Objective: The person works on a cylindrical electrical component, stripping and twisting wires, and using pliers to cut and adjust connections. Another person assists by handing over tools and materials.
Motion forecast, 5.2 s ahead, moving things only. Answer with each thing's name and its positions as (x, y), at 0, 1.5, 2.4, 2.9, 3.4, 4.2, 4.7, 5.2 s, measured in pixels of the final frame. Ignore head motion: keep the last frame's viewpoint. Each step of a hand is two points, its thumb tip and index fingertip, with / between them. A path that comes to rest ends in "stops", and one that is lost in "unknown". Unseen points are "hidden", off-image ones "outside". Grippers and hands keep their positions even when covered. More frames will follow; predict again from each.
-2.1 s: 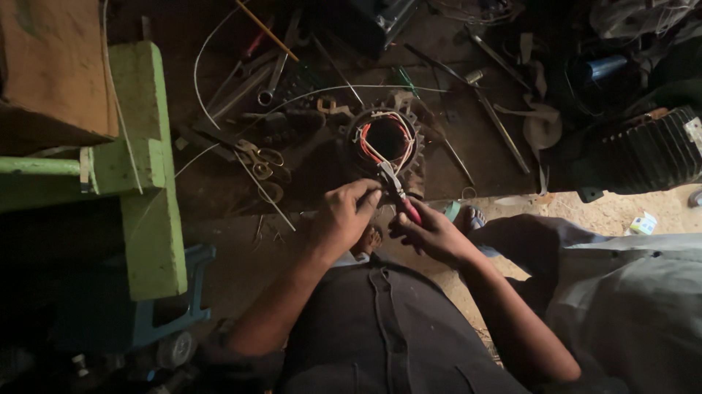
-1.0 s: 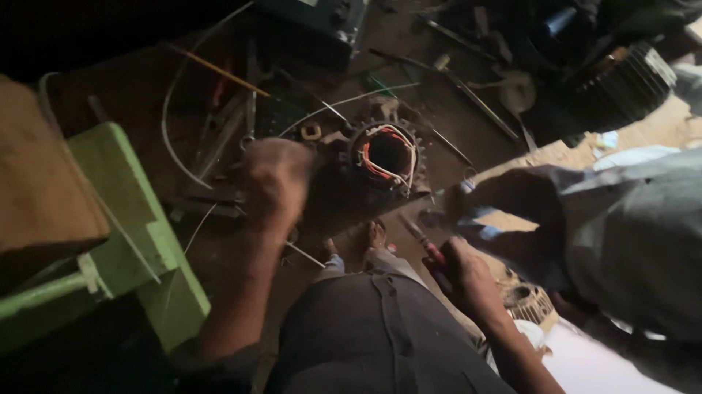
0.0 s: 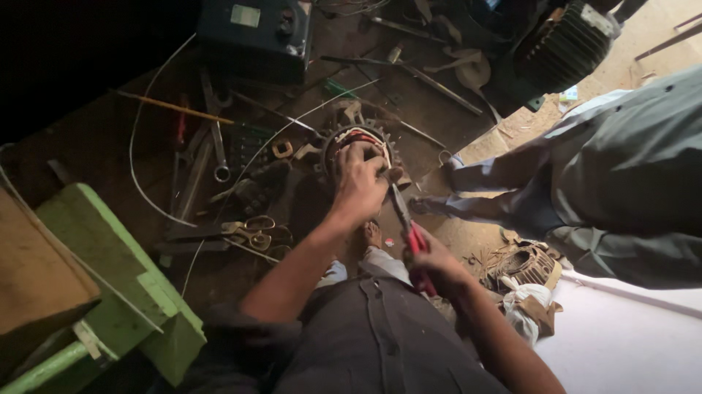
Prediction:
red-handled pliers: (410, 230) (411, 216) (430, 221) (424, 128) (422, 116) stops
left hand: (399, 174)/(386, 170) (398, 172)/(385, 167) (389, 176)/(385, 171) (387, 186)/(382, 170) (372, 184)/(369, 171) (374, 171)/(369, 174) (363, 184)/(355, 176) (362, 176)/(352, 167)
right hand: (404, 264)/(399, 234) (413, 231)/(419, 222) (428, 235)/(436, 230) (423, 133)/(432, 125) (386, 172)/(374, 161) (386, 165)/(378, 155) stops

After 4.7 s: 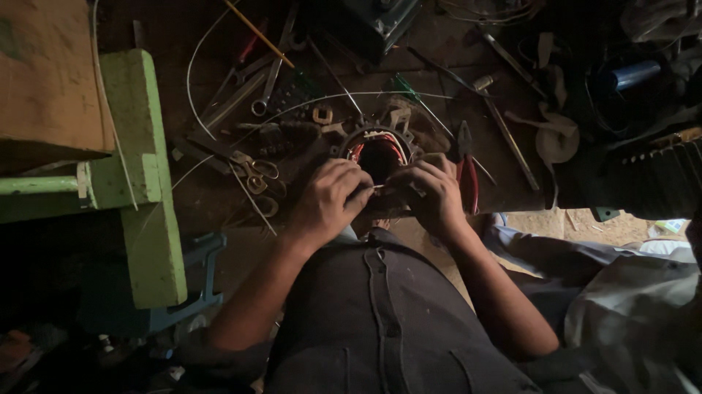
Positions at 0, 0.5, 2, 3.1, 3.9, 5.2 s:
left hand: (369, 194)/(366, 182) (371, 186)/(367, 173) (386, 185)/(387, 187) (358, 189)/(372, 190) (364, 186)/(383, 184) (365, 121)/(374, 98)
right hand: (398, 192)/(396, 178) (402, 191)/(396, 178) (420, 180)/(414, 166) (407, 177)/(421, 169) (400, 181)/(414, 172) (406, 184)/(422, 163)

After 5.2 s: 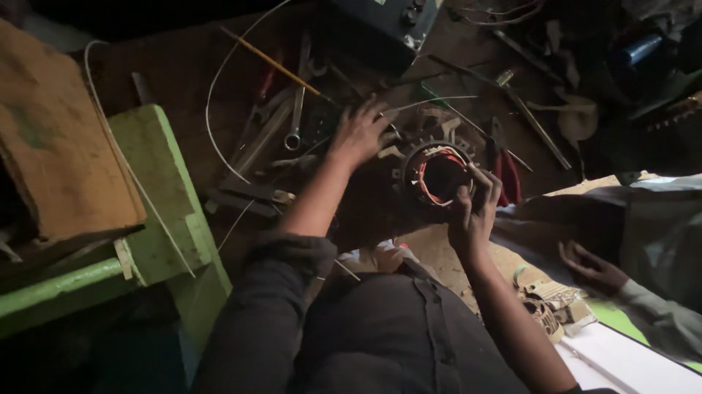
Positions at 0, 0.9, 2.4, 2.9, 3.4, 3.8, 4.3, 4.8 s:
motor stator with copper windings: (441, 175) (442, 175) (437, 147) stops
left hand: (394, 132)/(397, 107) (356, 139)/(353, 122) (379, 191)/(358, 160) (378, 180)/(367, 171) (386, 236)/(391, 221) (347, 253)/(333, 238) (89, 341)/(56, 318) (421, 202)/(440, 177)
right hand: (463, 189)/(473, 165) (461, 189)/(468, 165) (479, 134)/(477, 118) (466, 107)/(458, 95) (440, 204)/(425, 189) (401, 211)/(385, 204) (409, 199)/(397, 179) (583, 258)/(583, 246)

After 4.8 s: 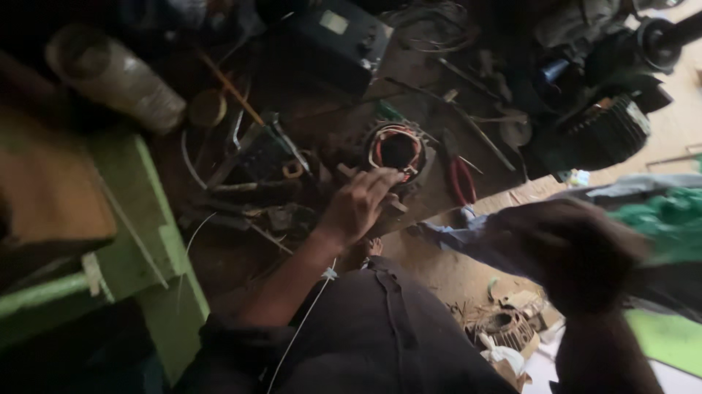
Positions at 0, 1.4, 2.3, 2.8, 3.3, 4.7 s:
thin reddish lead wire: hidden (360, 225) (374, 219) (381, 221) (391, 232) (418, 170)
left hand: (385, 199)/(398, 174) (405, 144)/(405, 134) (348, 94)/(325, 56) (428, 128)/(426, 123) (463, 80)/(458, 88) (411, 169)/(403, 171)
right hand: (521, 230)/(520, 220) (421, 104)/(409, 111) (538, 50)/(516, 50) (559, 30)/(524, 53) outside (430, 190)/(428, 189)

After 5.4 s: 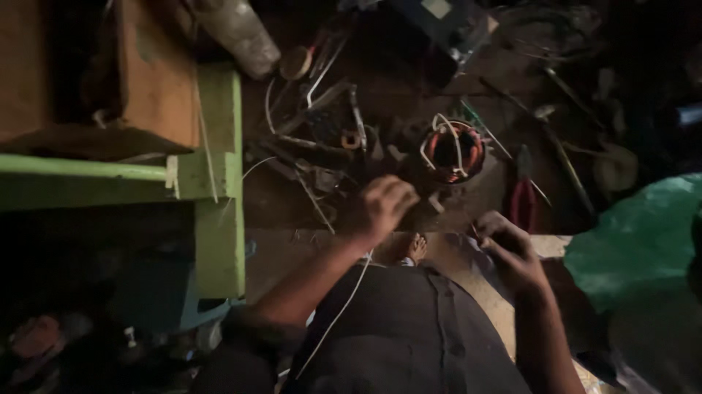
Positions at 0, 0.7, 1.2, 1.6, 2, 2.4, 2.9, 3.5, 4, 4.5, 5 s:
brass-handled scissors: (310, 175) (310, 175) (310, 175) (310, 175) (310, 175) (310, 175) (310, 175) (310, 175) (306, 165) (307, 189) (309, 186)
long white insulation sleeve: hidden hidden (453, 243) (463, 227) (468, 218) (449, 226) (381, 116) (386, 126) (375, 131) (365, 128) (382, 93)
thin reddish lead wire: (472, 227) hidden hidden (464, 212) stops
left hand: (411, 199)/(406, 190) (395, 251)/(398, 228) (417, 231)/(432, 196) (419, 199)/(417, 187) (424, 192)/(421, 181) (436, 229)/(449, 218) (300, 144)/(294, 142) (315, 190)/(319, 184) (289, 170)/(290, 171) (279, 153)/(270, 151) (295, 162)/(288, 157)
right hand: (476, 244)/(480, 239) (403, 270)/(389, 248) (472, 286)/(475, 275) (500, 274)/(504, 268) (502, 256)/(504, 252) (458, 240)/(463, 238) (352, 200)/(343, 182) (331, 212)/(327, 181) (318, 203)/(311, 167) (313, 211)/(316, 191) (309, 211)/(319, 198)

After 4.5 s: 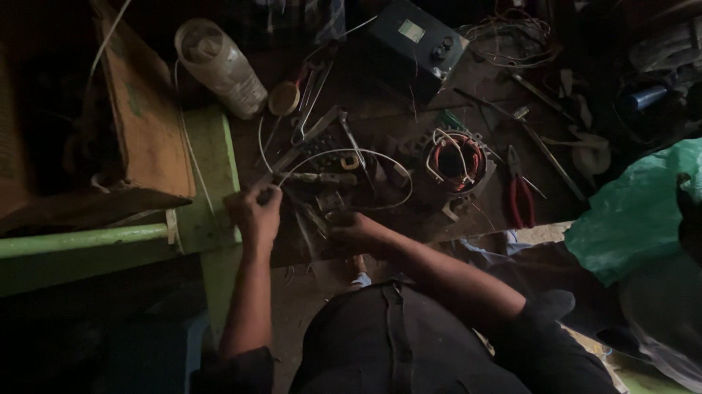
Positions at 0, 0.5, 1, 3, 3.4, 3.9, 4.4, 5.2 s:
brass-handled scissors: (316, 219) (323, 216) (339, 209) hidden (340, 190) stops
long white insulation sleeve: (356, 151) (369, 116) (362, 117) (376, 116) stops
short white sleeve piece: hidden hidden hidden (571, 255) (661, 246) (555, 184) (557, 194) (565, 207)
thin reddish lead wire: (480, 210) (480, 210) hidden hidden (480, 231) (461, 223) (464, 227) (486, 208)
left hand: (279, 189)/(269, 187) (298, 194)/(289, 190) (337, 219)/(334, 213) (364, 201)/(366, 189) (452, 236)/(454, 223) (449, 244)/(451, 230) (448, 249)/(449, 238) (467, 229)/(460, 198)
right hand: (324, 240)/(321, 220) (327, 240)/(329, 226) (352, 244)/(341, 205) (555, 286)/(530, 287) (543, 245)/(528, 230) (485, 223)/(488, 205) (481, 232)/(484, 217) (498, 226)/(507, 217)

